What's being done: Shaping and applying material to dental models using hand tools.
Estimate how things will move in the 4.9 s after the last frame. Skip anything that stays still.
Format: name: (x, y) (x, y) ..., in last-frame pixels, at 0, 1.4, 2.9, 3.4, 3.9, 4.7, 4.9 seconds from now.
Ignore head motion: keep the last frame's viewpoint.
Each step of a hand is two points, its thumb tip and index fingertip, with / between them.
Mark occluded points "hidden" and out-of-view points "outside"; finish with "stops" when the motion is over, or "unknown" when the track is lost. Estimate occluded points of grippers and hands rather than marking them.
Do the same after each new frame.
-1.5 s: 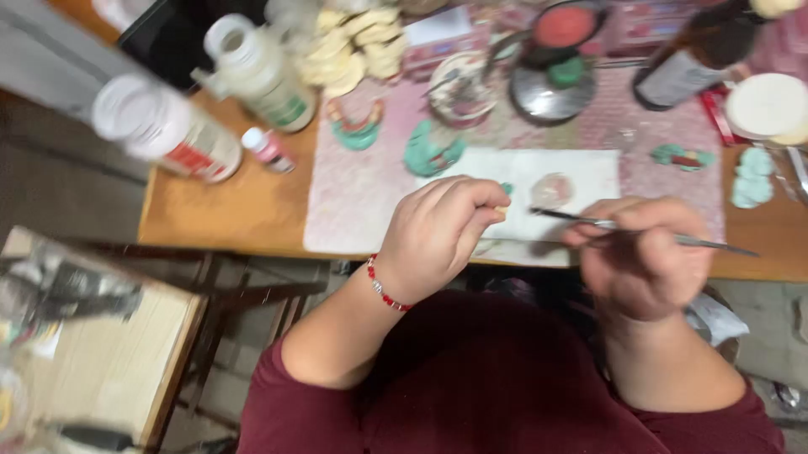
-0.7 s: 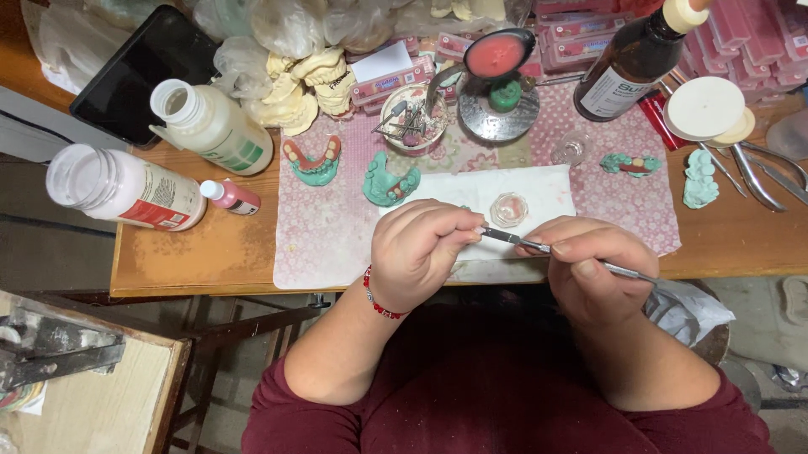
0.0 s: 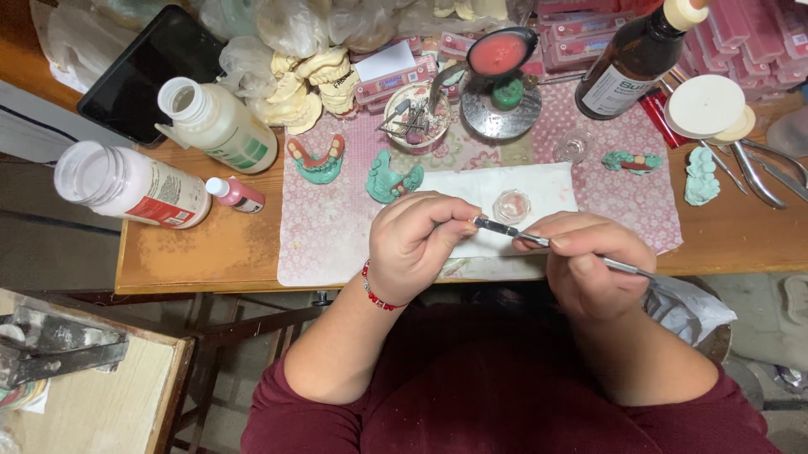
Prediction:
metal dental spatula: (578, 253) (565, 249) hidden hidden (741, 330) (649, 245) (647, 241)
left hand: (473, 217)/(472, 212) (469, 228)/(474, 218) (350, 203)/(350, 202) (354, 207)/(353, 204) (361, 209)/(345, 201) (358, 193)/(338, 207) (344, 193)/(335, 197)
right hand: (577, 261)/(554, 252) (505, 246)/(536, 242) unknown

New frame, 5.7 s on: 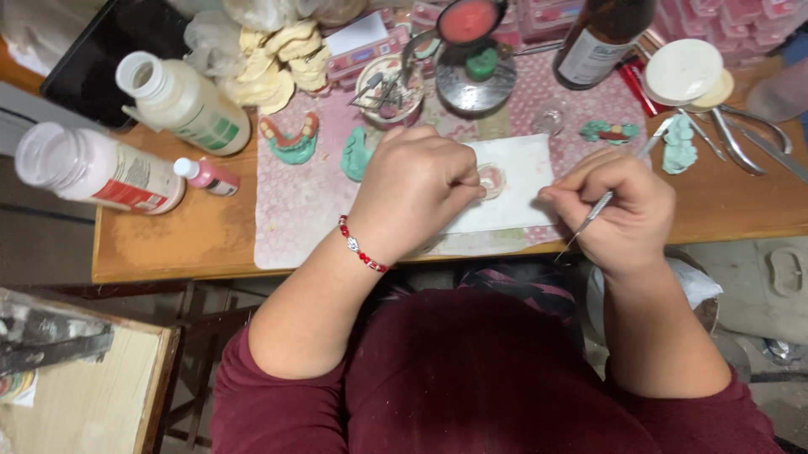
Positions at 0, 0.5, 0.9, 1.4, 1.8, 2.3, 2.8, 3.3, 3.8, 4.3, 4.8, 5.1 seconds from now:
metal dental spatula: (609, 197) (601, 226) (599, 208) (608, 249) (597, 248) (607, 224) (625, 242) (606, 253) (616, 253) (612, 241) (614, 228) (607, 229)
small glass dish with pink paste: (489, 182) (489, 182) (487, 183) (495, 178) (490, 180) (492, 189) stops
left hand: (482, 190)/(451, 191) (506, 167)/(495, 136) (488, 201)/(492, 161) (512, 188)/(514, 149) (508, 200)/(505, 151) (503, 213)/(511, 162) (502, 220)/(514, 164) (498, 221)/(517, 168) (502, 220)/(518, 168) (502, 223)/(518, 169) stops
right hand: (542, 186)/(589, 202) (550, 206)/(580, 210) (565, 195)/(576, 164) (558, 232)/(542, 213) (554, 233)/(539, 212) (564, 205)/(543, 204) (584, 226)/(562, 215) (545, 222)/(532, 219) (554, 222)/(545, 222) (562, 215)/(545, 215) (589, 214)/(565, 215) (587, 218)/(564, 215)

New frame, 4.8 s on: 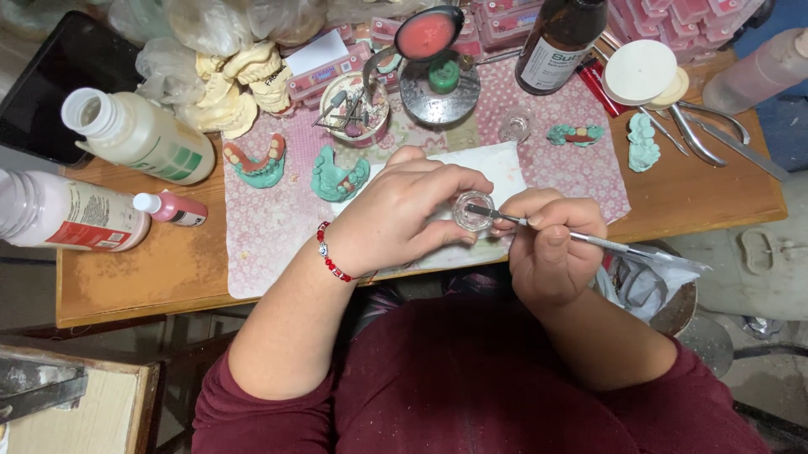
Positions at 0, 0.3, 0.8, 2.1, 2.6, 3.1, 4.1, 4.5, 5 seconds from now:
metal dental spatula: (586, 238) (579, 239) (591, 186) (708, 201) (712, 179) (684, 165) (606, 112) (616, 114) (600, 120)
small glass dish with pink paste: (473, 211) (472, 205) (457, 196) (451, 197) stops
left hand: (481, 242)/(488, 185) (482, 240)/(484, 182) (463, 226)/(464, 176) (473, 188)/(438, 190) (514, 112)/(534, 115) (507, 87)/(506, 89) (478, 141)/(431, 156) stops
right hand: (561, 226)/(538, 227) (559, 230)/(537, 227) (588, 180)/(572, 175) (681, 182)/(662, 171) (685, 160)/(658, 155) (644, 148)/(626, 143) (565, 109)/(559, 119) (576, 102)/(566, 120) (563, 114)/(556, 126)

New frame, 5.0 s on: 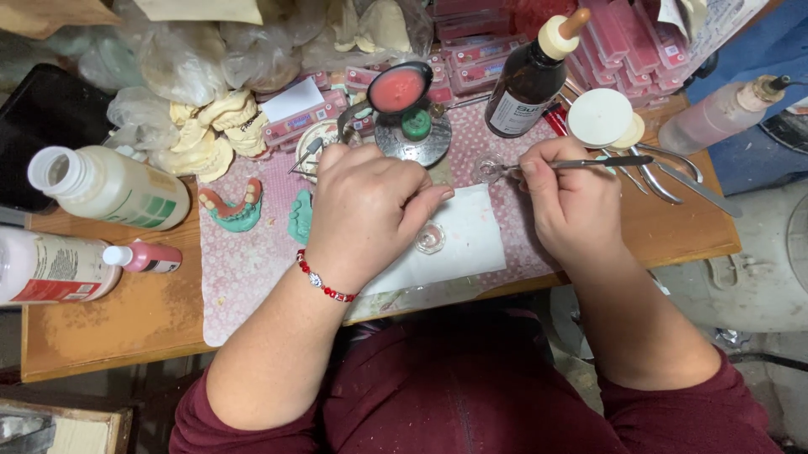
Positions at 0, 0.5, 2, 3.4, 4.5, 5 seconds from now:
metal dental spatula: (571, 164) (572, 166) (534, 149) (505, 270) (512, 231) (531, 203)
tiny artificial tooth: hidden hidden hidden (396, 226) (397, 200) hidden
left hand: (450, 189)/(409, 203) (450, 190)/(412, 205) (222, 293)/(224, 287) (393, 231)/(395, 220) (394, 209)/(391, 190) (391, 212)/(387, 200)
right hand: (536, 158)/(530, 168) (539, 158)/(529, 168) (564, 175)/(553, 164) (485, 270)/(473, 253) (490, 219)/(467, 218) (552, 238)/(511, 188)

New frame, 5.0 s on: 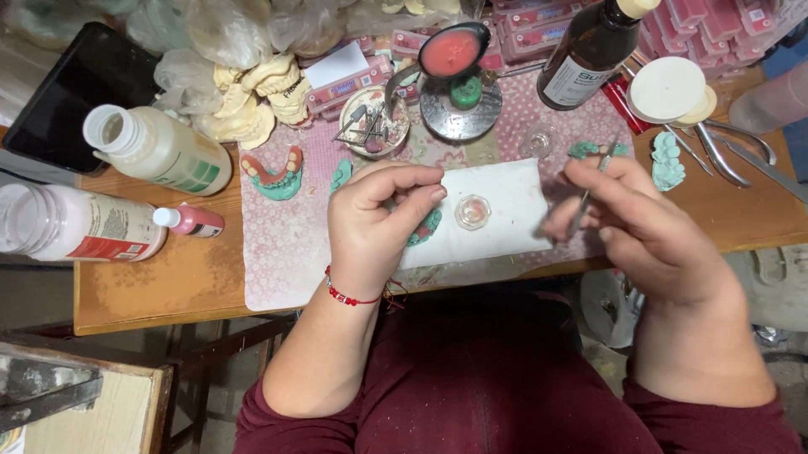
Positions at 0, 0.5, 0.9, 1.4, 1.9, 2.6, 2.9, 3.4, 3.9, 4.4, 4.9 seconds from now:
metal dental spatula: (591, 187) (605, 178) (555, 184) (523, 162) (519, 187) (552, 198) (532, 198) (501, 243) (515, 224) (520, 207) (522, 207)
small glass dish with pink paste: (472, 212) (472, 212) (472, 212) (472, 212) (504, 196) (529, 191) (513, 190) (507, 185) stops
left hand: (441, 191)/(437, 178) (445, 195)/(446, 189) (458, 207)/(459, 208) (442, 193)/(444, 182) (424, 185)/(405, 207) (444, 197)/(427, 201) (451, 200)/(438, 195) (444, 202)/(434, 196) (468, 238)/(462, 227) (479, 245)/(481, 241) (469, 233)/(467, 227)
right hand: (609, 225)/(572, 169) (585, 188)/(600, 167) (528, 191)/(542, 180) (487, 239)/(487, 182) (500, 224)/(505, 172) (532, 215)/(528, 176) (509, 211)/(518, 169) (486, 247)/(469, 226) (469, 244)/(471, 226) (472, 255)/(470, 235) (473, 245)/(463, 229)

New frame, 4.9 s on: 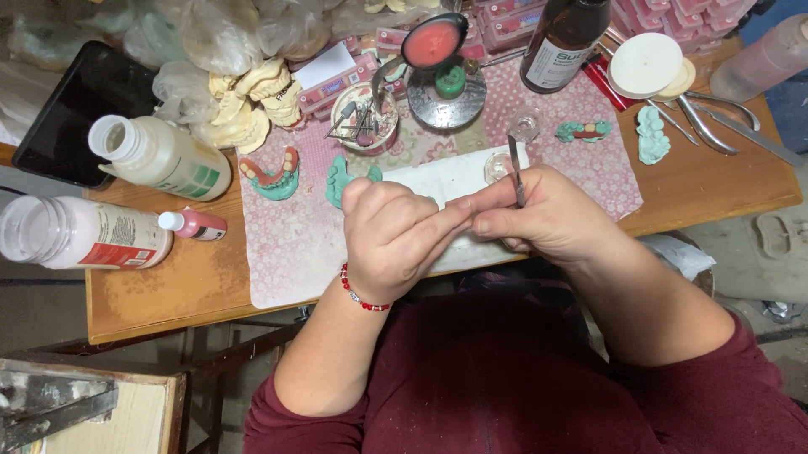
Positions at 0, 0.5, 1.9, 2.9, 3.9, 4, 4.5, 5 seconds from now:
metal dental spatula: (519, 189) (523, 190) (514, 204) (533, 206) (542, 208) (549, 208) (553, 201) (549, 200)
left hand: (467, 211)/(466, 206) (470, 208)/(468, 199) (470, 233)/(460, 229) (482, 232)/(477, 225) (488, 211)/(481, 221) (493, 217)/(489, 220) (491, 218)/(497, 213) (476, 213)/(486, 225)
right hand: (475, 230)/(464, 215) (474, 216)/(462, 210) (466, 240)/(463, 228) (481, 227)/(474, 223) (488, 222)/(475, 215) (497, 215)/(481, 213) (504, 206)/(481, 212) (506, 197)/(483, 200)

